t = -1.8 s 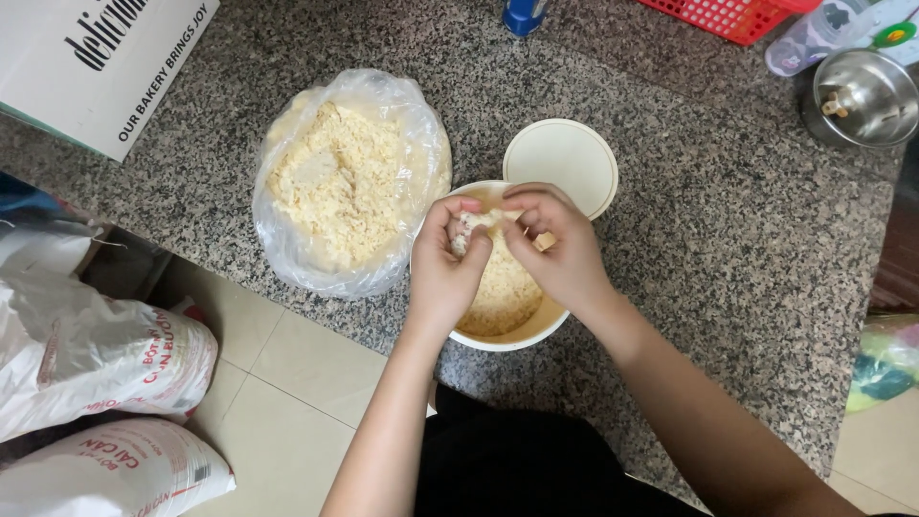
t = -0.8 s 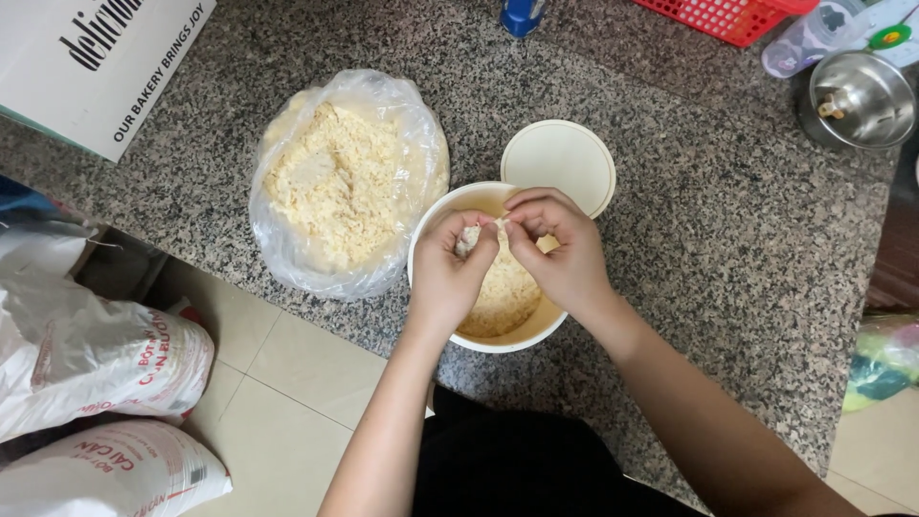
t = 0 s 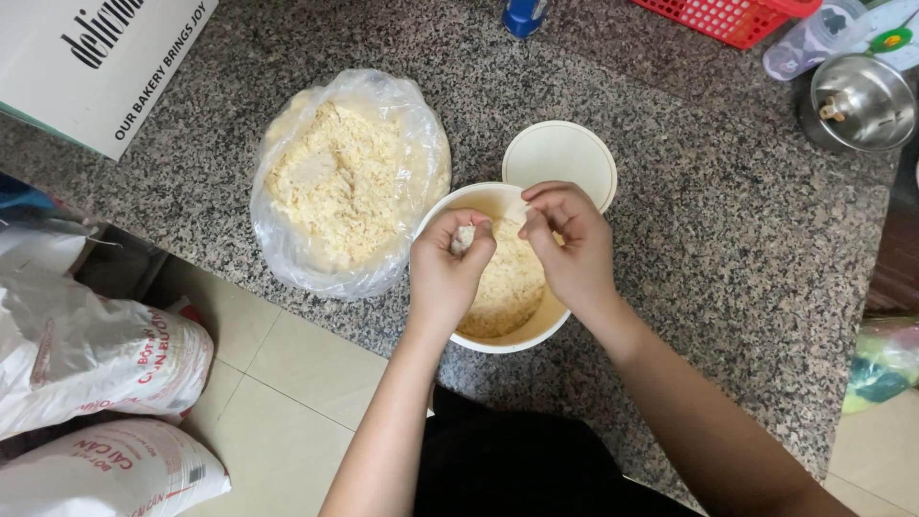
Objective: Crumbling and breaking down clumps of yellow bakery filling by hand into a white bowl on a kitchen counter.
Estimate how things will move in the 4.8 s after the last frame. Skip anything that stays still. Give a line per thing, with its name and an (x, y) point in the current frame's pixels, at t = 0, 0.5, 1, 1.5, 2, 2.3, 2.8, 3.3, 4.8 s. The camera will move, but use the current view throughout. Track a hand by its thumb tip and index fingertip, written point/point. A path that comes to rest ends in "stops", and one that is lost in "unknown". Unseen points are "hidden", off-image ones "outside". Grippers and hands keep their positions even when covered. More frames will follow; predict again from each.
clump of pale yellow filling: (465, 236) (471, 220) (481, 224) (479, 220) (480, 219) (481, 217) (486, 216) (495, 217) (495, 228)
left hand: (491, 232)/(493, 226) (481, 219)/(475, 209) (487, 231)/(488, 208) (475, 224)/(481, 206) (479, 224)/(479, 206) (481, 221)/(480, 206) (481, 219)/(480, 207) (488, 223)/(486, 215) (495, 238)/(495, 229)
right hand: (533, 210)/(524, 208) (511, 224)/(502, 211) (507, 230)/(504, 223) (503, 226)/(498, 218) (504, 223)/(502, 215) (514, 219)/(509, 211) (511, 221)/(509, 215) (508, 222)/(504, 217) (508, 228)/(506, 222)

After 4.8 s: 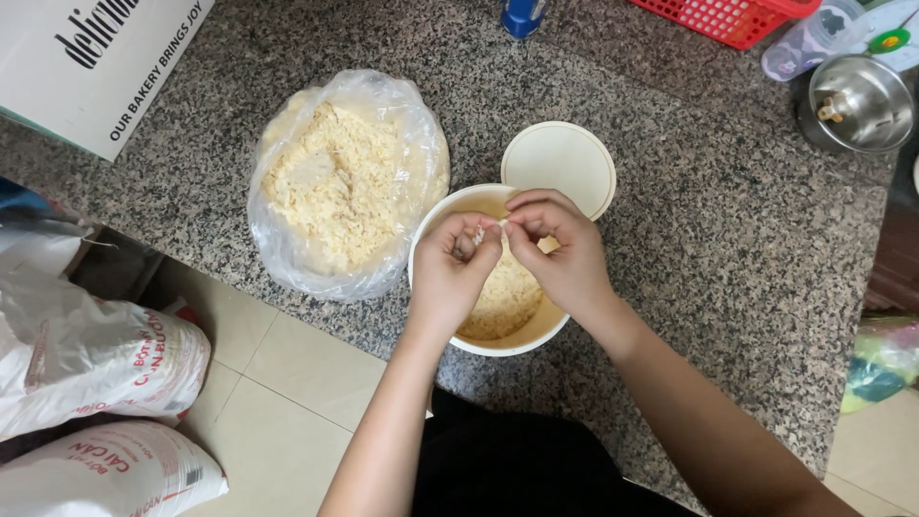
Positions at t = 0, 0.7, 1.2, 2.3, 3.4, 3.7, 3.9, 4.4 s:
left hand: (495, 237)/(496, 228) (494, 240)/(495, 230) (496, 239)/(496, 231) (488, 219)/(488, 206) (489, 220)/(484, 204) (500, 224)/(487, 207) stops
right hand: (509, 227)/(507, 220) (518, 221)/(513, 213) (525, 215)/(521, 210) (511, 216)/(504, 209) (521, 219)/(520, 212) (528, 220)/(524, 213) (534, 214)/(530, 208) (508, 230)/(510, 219)

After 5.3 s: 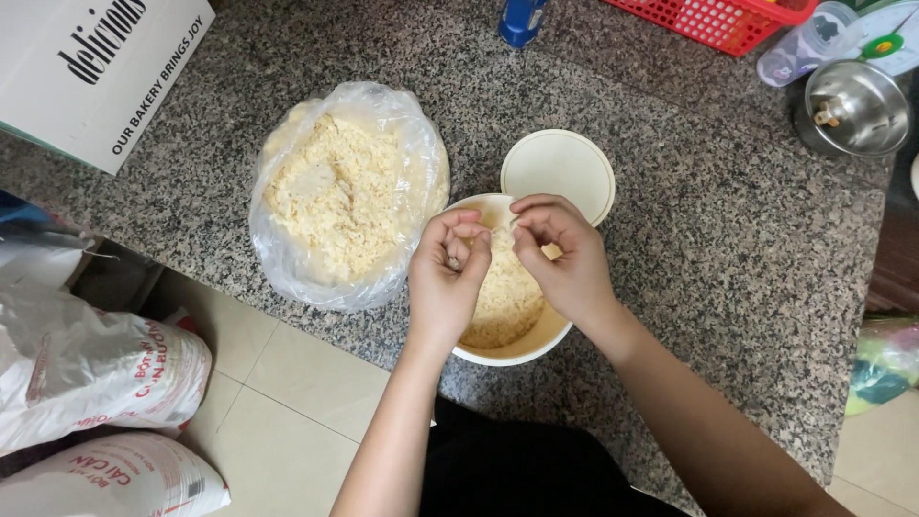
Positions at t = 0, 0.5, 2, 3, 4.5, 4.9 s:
left hand: (485, 238)/(478, 216) (495, 245)/(496, 240) (424, 218)/(464, 202) (491, 240)/(499, 218) (501, 245)/(504, 222) (481, 237)/(482, 227)
right hand: (518, 232)/(516, 226) (508, 236)/(505, 230) (497, 240)/(496, 232) (504, 236)/(493, 213) (507, 235)/(505, 224) (523, 222)/(517, 217)

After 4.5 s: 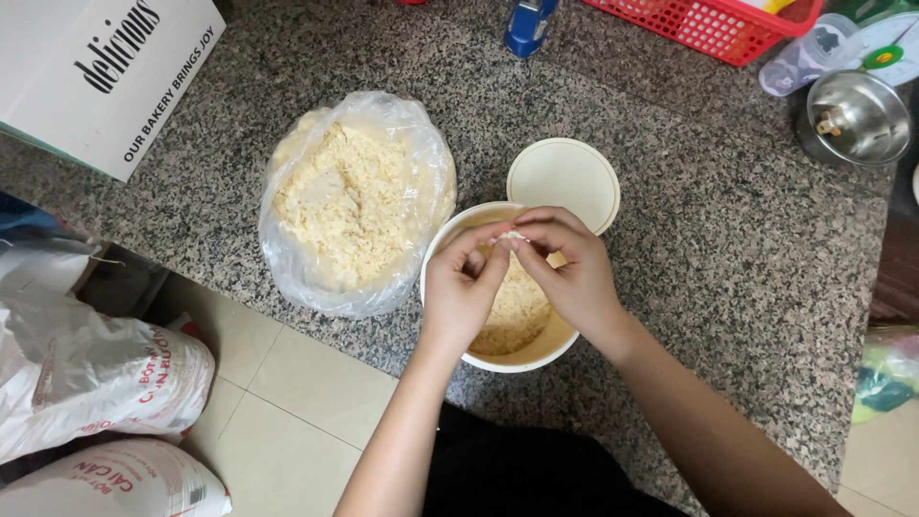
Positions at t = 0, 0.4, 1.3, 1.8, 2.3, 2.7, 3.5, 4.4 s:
clump of pale yellow filling: (510, 236) (497, 231) (506, 230) (508, 236) (507, 227) (501, 234) (507, 235) (489, 234)
left hand: (505, 252)/(508, 230) (485, 244)/(486, 234) (492, 245)/(497, 234) (500, 251)/(501, 246) (492, 238)/(497, 228) (490, 249)/(493, 225) (496, 248)/(489, 221) (483, 249)/(484, 225)
right hand: (511, 242)/(509, 232) (527, 229)/(521, 224) (521, 233)/(517, 230) (520, 235)/(518, 231) (532, 229)/(528, 213) (518, 238)/(515, 231) (520, 237)/(518, 233) (530, 230)/(527, 229)

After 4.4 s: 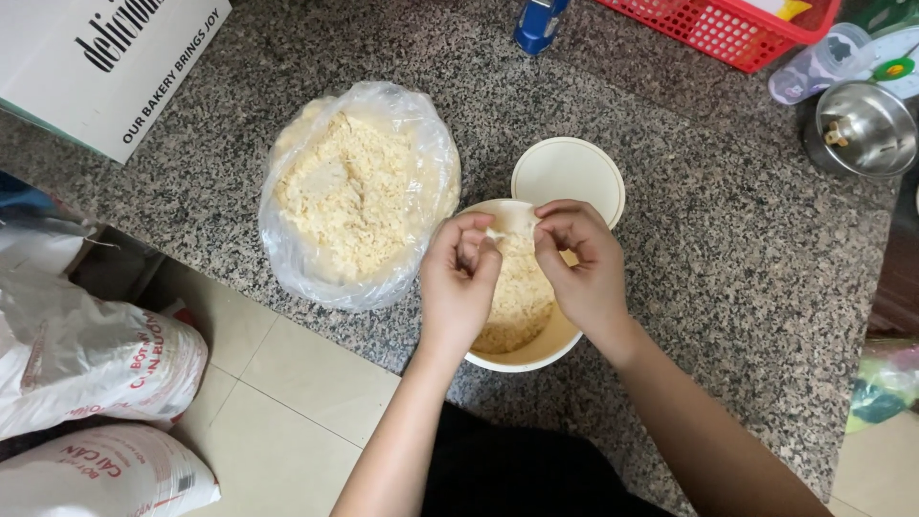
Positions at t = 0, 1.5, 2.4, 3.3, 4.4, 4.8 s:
clump of pale yellow filling: (497, 234) (516, 241) (520, 243) (516, 244) (530, 227) (508, 237)
left hand: (490, 249)/(493, 225) (510, 251)/(509, 245) (515, 257)/(513, 251) (513, 255)/(511, 250) (509, 252)/(520, 241) (505, 254)/(496, 213)
right hand: (539, 231)/(536, 230) (525, 242)/(522, 236) (531, 241)/(530, 236) (521, 245)/(518, 241) (535, 236)/(536, 228) (516, 245)/(513, 233)

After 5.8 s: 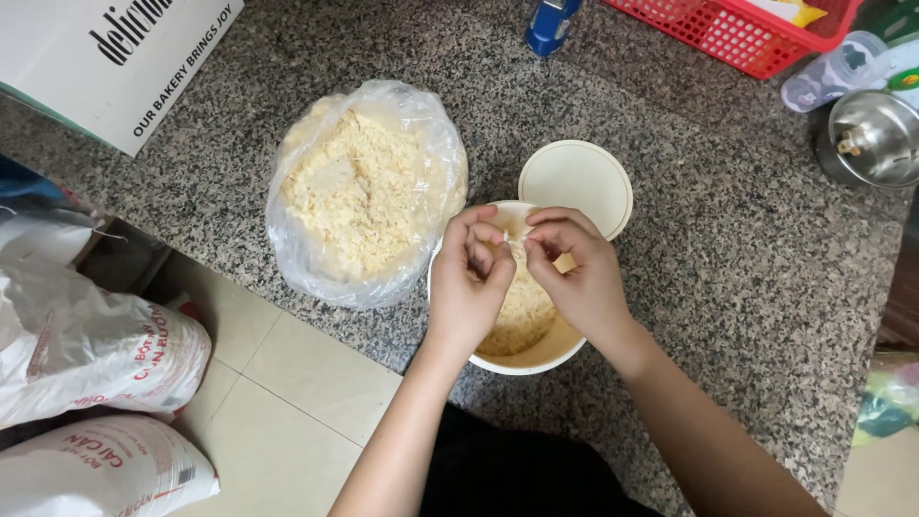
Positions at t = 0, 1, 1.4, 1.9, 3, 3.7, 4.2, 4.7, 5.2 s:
left hand: (504, 255)/(494, 214) (503, 254)/(491, 213) (509, 256)/(491, 212) (503, 257)/(486, 213) (514, 243)/(524, 236) (501, 241)/(512, 231) (387, 221)/(381, 202) (366, 189)/(367, 189) (361, 183)/(357, 178)
right hand: (529, 246)/(526, 241) (518, 247)/(517, 241) (522, 246)/(519, 243) (538, 240)/(534, 235) (560, 220)/(545, 206) (546, 226)/(538, 224) (530, 233)/(525, 228) (518, 240)/(509, 233) (519, 239)/(513, 233)

